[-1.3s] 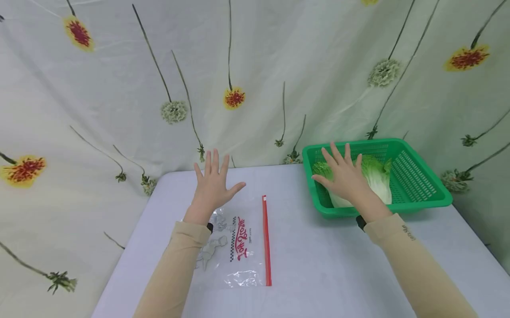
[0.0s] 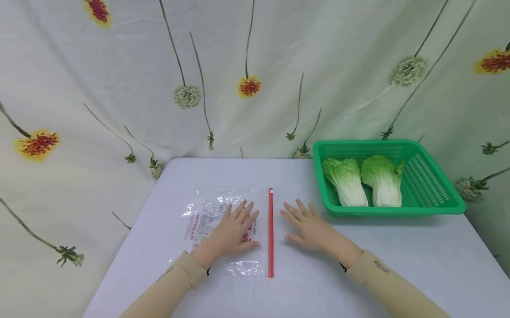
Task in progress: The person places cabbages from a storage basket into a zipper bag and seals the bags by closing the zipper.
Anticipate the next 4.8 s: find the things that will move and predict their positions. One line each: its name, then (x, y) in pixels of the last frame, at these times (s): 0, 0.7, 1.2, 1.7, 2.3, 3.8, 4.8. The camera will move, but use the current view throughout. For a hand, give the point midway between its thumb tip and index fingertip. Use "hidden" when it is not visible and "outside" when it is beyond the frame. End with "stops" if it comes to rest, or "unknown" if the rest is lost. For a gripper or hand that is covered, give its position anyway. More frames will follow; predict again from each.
clear zipper bag with red seal: (225, 232) (225, 232) (225, 230) (224, 230) (230, 218) (244, 202) (259, 216)
left hand: (249, 227) (257, 240) (260, 237) (255, 242) (247, 225) (228, 190) (226, 205)
right hand: (273, 223) (265, 227) (258, 221) (256, 220) (256, 213) (244, 184) (275, 213)

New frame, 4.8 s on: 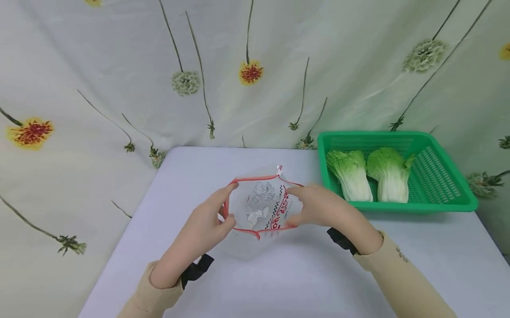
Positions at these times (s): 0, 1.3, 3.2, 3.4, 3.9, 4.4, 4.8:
clear zipper bag with red seal: (258, 212) (264, 210) hidden (269, 224) (260, 222) (264, 219) (262, 216)
napa cabbage: (350, 174) (346, 176) (265, 213) (268, 216) (284, 221) (288, 231) (276, 240)
left hand: (225, 199) (237, 198) unknown
right hand: (275, 208) (337, 166) (274, 197) (272, 206) (295, 193) (289, 190) (290, 184)

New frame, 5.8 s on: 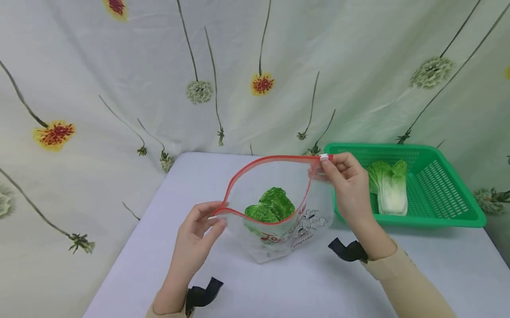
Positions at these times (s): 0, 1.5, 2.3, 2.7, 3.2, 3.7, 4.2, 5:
clear zipper bag with red seal: (276, 215) (286, 226) (290, 227) (287, 229) (288, 228) (291, 228) (289, 229) (285, 249)
napa cabbage: (271, 215) (282, 237) stops
napa cabbage: (390, 186) (390, 186) (388, 185) (384, 185) (382, 179) (387, 138) (345, 130) (273, 211)
left hand: (216, 211) (221, 204) (225, 205) (223, 208) (225, 209) stops
right hand: (312, 163) (335, 198) (386, 170) (387, 156) (384, 171) (389, 125) (332, 129) (275, 201)

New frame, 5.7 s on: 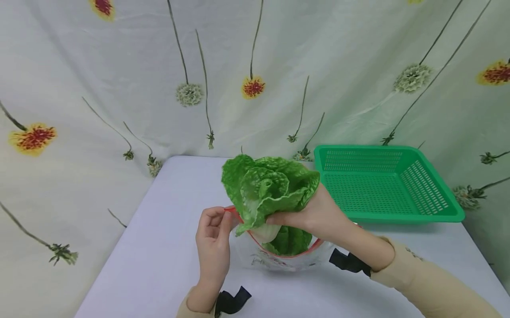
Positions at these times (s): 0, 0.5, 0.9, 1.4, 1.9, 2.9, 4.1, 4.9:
clear zipper bag with red seal: (282, 247) (281, 246) (281, 246) (282, 248) (283, 240) (280, 243) hidden (292, 210)
napa cabbage: (290, 242) (290, 242) (290, 242) (290, 242) hidden hidden hidden (328, 215)
napa cabbage: (269, 196) (274, 193) (267, 202) (270, 214) (262, 236) (265, 233) hidden (287, 202)
right hand: (256, 194) (273, 190) (268, 203) (276, 210) (269, 226) (269, 234) unknown

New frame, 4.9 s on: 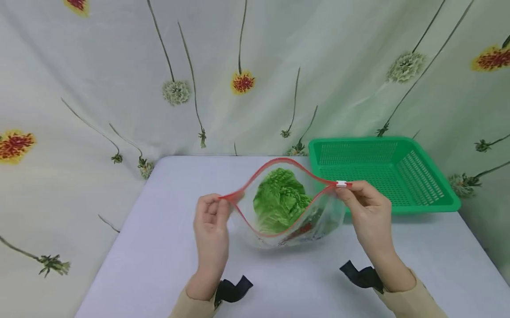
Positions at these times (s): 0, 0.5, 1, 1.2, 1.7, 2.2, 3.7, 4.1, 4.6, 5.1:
clear zipper bag with red seal: (285, 210) (278, 223) (280, 230) (280, 230) (283, 236) (279, 233) (295, 232) (294, 236) (289, 232) hidden
napa cabbage: (320, 217) (300, 224) (303, 232) (305, 233) (312, 238) (321, 244) (321, 236) (319, 240) (315, 236) hidden
napa cabbage: (280, 201) (258, 221) (260, 231) (260, 231) (265, 235) (256, 226) (273, 231) (272, 237) (268, 232) hidden
right hand: (331, 188) (330, 191) (328, 195) (327, 196) (322, 196) (319, 197) (346, 200) (347, 202) (312, 228) unknown

